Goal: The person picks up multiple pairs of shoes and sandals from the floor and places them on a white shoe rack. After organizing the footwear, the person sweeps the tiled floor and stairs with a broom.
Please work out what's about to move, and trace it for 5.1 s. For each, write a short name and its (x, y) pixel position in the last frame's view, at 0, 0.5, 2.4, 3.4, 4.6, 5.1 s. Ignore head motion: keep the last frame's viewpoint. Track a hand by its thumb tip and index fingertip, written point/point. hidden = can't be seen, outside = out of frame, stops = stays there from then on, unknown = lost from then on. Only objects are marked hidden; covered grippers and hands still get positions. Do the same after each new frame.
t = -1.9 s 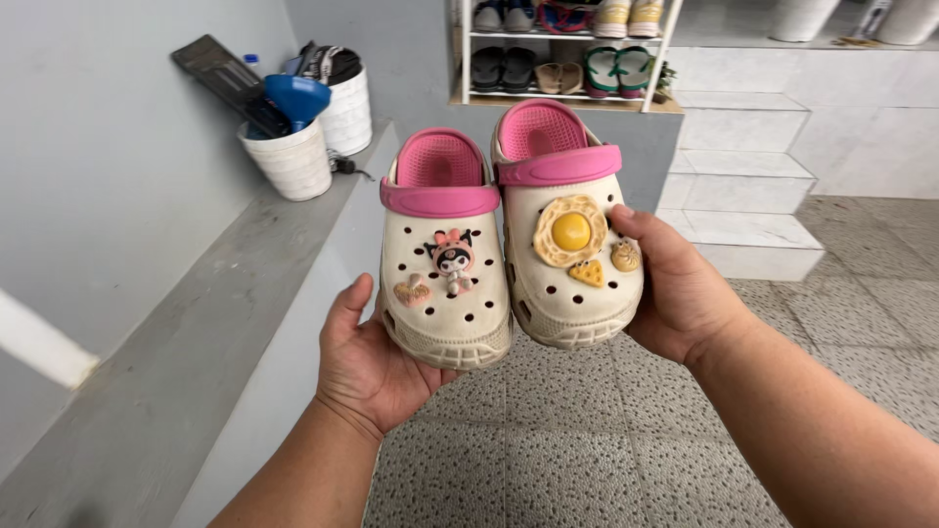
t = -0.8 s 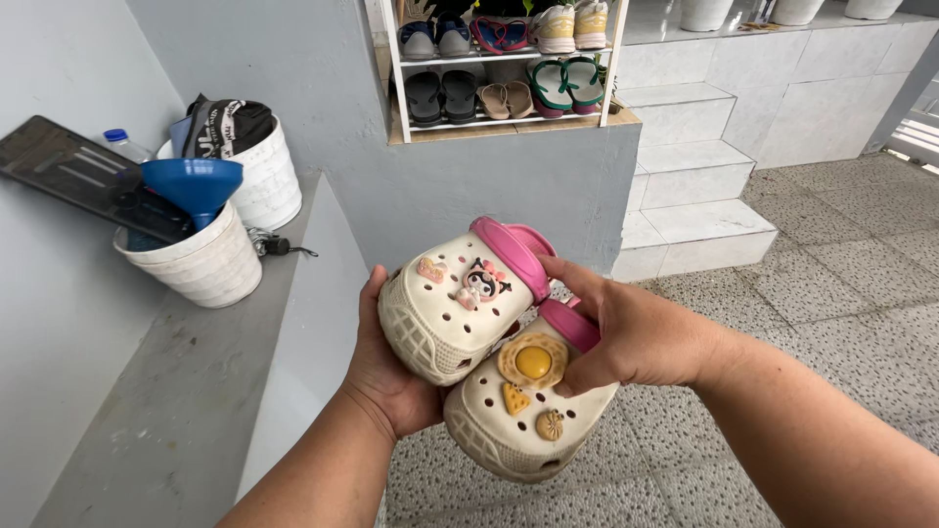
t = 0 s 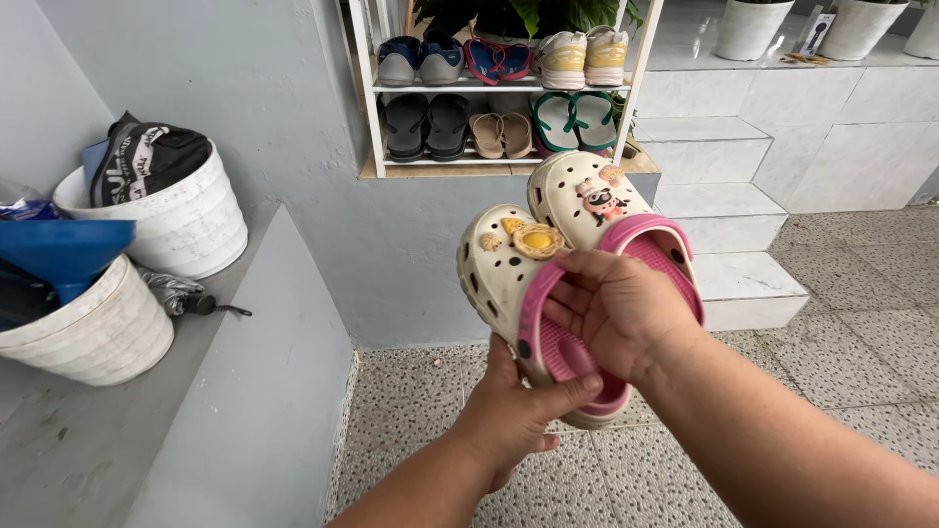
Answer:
cream and pink clog with cartoon character charm: (616, 232) (483, 130) outside outside hidden hidden
cream and pink clog with egg waffle charm: (528, 301) (421, 184) outside outside hidden hidden
left hand: (592, 381)/(516, 321) (436, 231)/(421, 203) outside outside (464, 112)/(514, 134) (655, 253)/(684, 182)
right hand: (567, 253)/(559, 250) (474, 172)/(467, 155) outside outside (459, 109)/(467, 104) (701, 156)/(630, 184)

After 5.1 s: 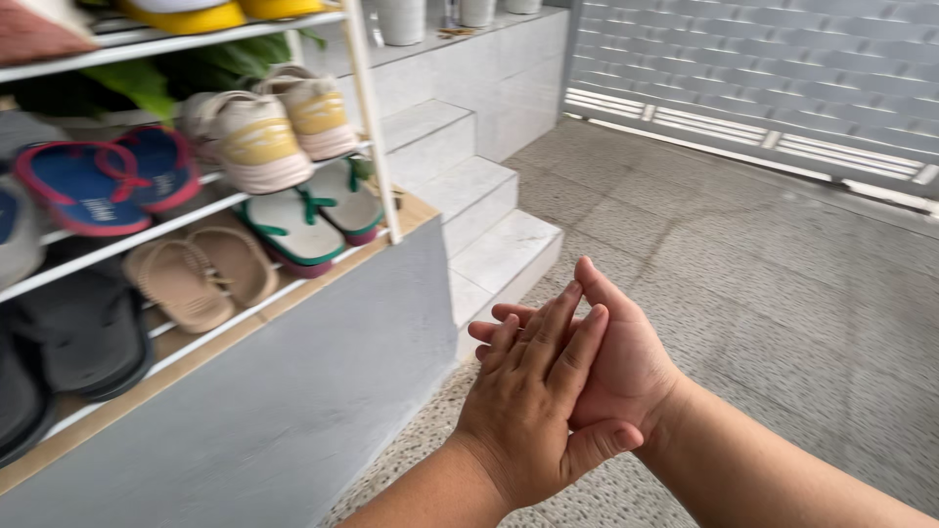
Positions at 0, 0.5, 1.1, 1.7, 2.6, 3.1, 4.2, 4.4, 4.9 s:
left hand: (635, 441)/(591, 306) (704, 365)/(669, 298) (518, 198)/(525, 201) (545, 147)/(535, 143) (504, 72)/(487, 83) (414, 33)/(404, 40) (349, 5)/(331, 7) (331, 4)/(308, 6) (260, 1)/(249, 8)
right hand: (588, 260)/(497, 317) (678, 265)/(597, 325) (551, 187)/(526, 198) (547, 129)/(533, 137) (502, 67)/(491, 81) (415, 26)/(404, 41) outside/(331, 6) outside outside/(252, 5)

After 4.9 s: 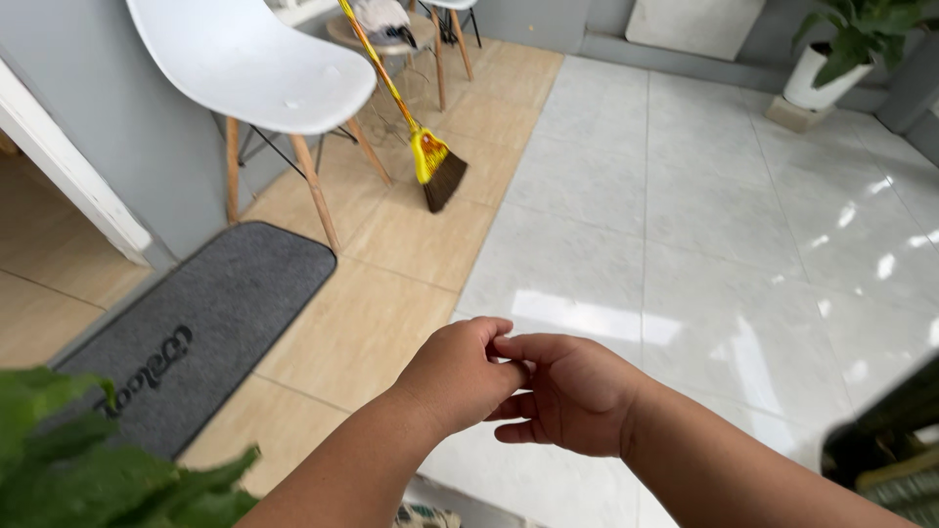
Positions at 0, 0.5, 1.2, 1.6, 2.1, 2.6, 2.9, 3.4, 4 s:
yellow broom with leopard-print handle: (396, 97) (396, 97) (396, 97) (396, 97) (396, 97) (396, 97) (396, 97) (396, 97) outside
left hand: (516, 369)/(509, 323) (389, 176)/(412, 156) (457, 97)/(448, 95) (452, 65)/(447, 71) (358, 49)/(360, 42) outside/(285, 12) outside/(291, 4) outside outside
right hand: (504, 337)/(482, 360) (404, 158)/(382, 173) (446, 84)/(436, 102) (442, 53)/(430, 71) (370, 47)/(361, 57) (327, 15)/(322, 24) outside/(324, 5) outside outside

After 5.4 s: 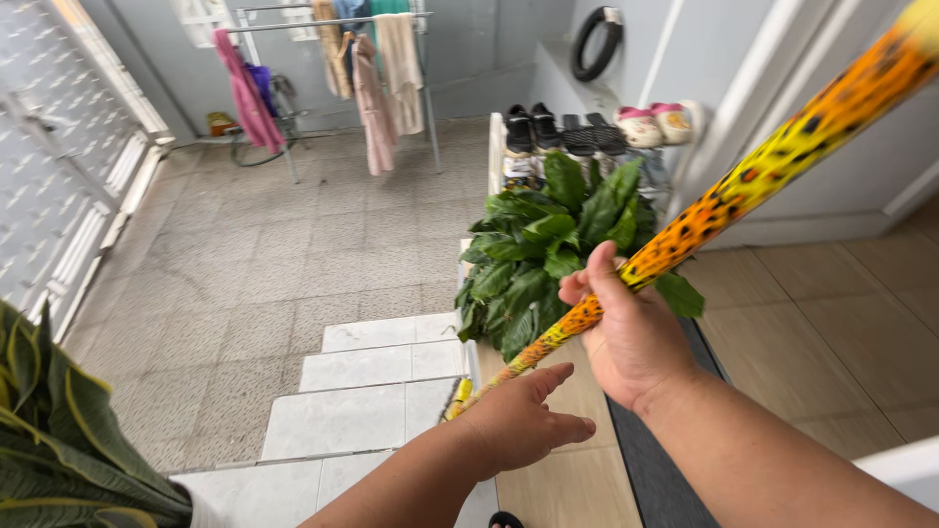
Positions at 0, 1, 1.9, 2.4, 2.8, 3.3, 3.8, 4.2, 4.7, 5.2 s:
yellow broom with leopard-print handle: (602, 301) (421, 290) (342, 285) (352, 287) (380, 241) (382, 222) (371, 210) (374, 190) (330, 136) (335, 217)
left hand: (590, 435)/(564, 369) (469, 268)/(468, 287) (340, 270)/(333, 270) (341, 237)/(332, 216) (327, 207)/(324, 194) (343, 190)/(336, 180) (358, 140)/(349, 141) (363, 126)/(353, 122) (345, 143)/(325, 127) (331, 171)/(319, 168)
right hand: (606, 249)/(589, 274) (437, 235)/(442, 239) (326, 257)/(334, 256) (339, 246)/(345, 246) (340, 223)/(337, 224) (342, 204)/(342, 207) (353, 165)/(355, 166) (356, 136)/(353, 135) (316, 61)/(314, 51) (329, 171)/(334, 176)

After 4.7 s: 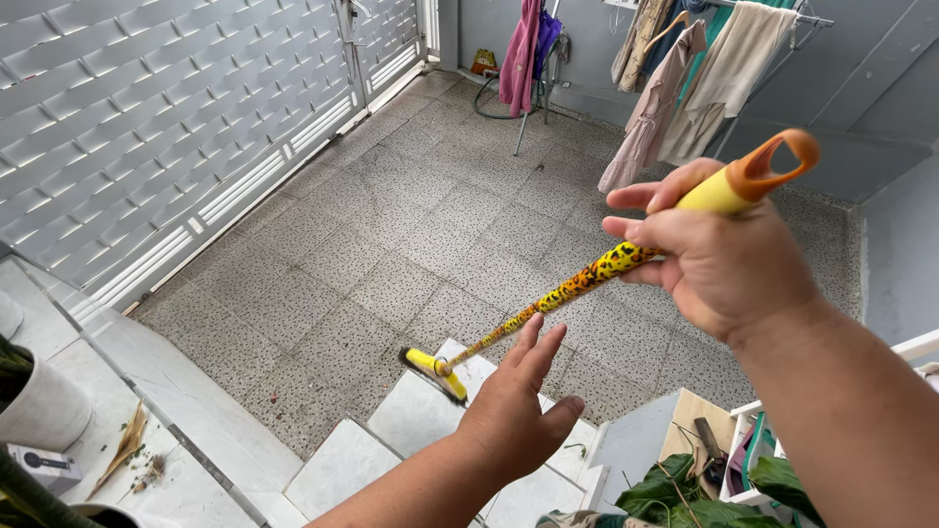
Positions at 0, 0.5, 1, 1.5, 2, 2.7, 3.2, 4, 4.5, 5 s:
yellow broom with leopard-print handle: (565, 293) (494, 357) (495, 362) (465, 354) (447, 320) (419, 271) (415, 221) (408, 142) (435, 212) (439, 234)
left hand: (578, 409)/(559, 327) (514, 412)/(504, 363) (499, 390)/(489, 338) (504, 390)/(519, 332) (495, 274)/(508, 268) (509, 185)/(520, 177) (503, 174)/(510, 171) (409, 180)/(413, 154) (415, 214)/(419, 193) (430, 218)/(438, 193)
right hand: (639, 230)/(652, 208) (520, 365)/(524, 366) (497, 371)/(502, 372) (509, 365)/(502, 366) (484, 304)/(474, 303) (484, 226)/(487, 232) (481, 221)/(483, 223) (414, 122)/(414, 119) (446, 221)/(456, 220) (454, 235)/(457, 242)

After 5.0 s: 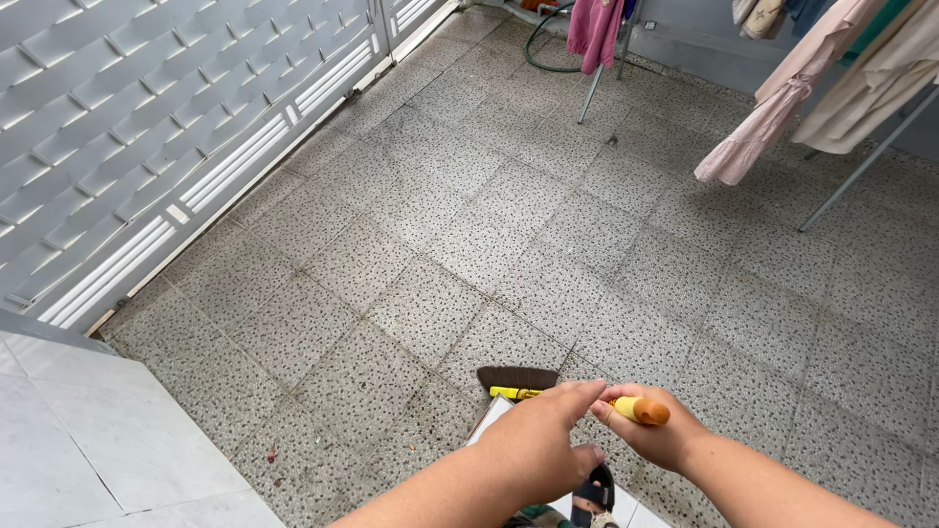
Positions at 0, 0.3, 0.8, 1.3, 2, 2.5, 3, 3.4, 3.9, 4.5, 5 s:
yellow broom with leopard-print handle: (565, 396) (630, 354) (709, 314) (718, 290) (569, 245) (527, 209) (566, 191) (607, 212) (853, 223) outside outside
left hand: (599, 459)/(601, 382) (636, 418)/(637, 344) (751, 350)/(738, 287) (751, 322)/(725, 270) (601, 227)/(567, 191) (557, 194)/(518, 164) (606, 204)/(569, 179) (683, 221)/(635, 218) (843, 286)/(803, 305) outside outside
right hand: (597, 412)/(596, 411) (616, 363)/(607, 360) (678, 322)/(675, 330) (688, 296)/(685, 305) (559, 219)/(559, 227) (505, 199)/(503, 202) (550, 196)/(557, 196) (596, 221)/(601, 219) (869, 243)/(857, 231) outside outside

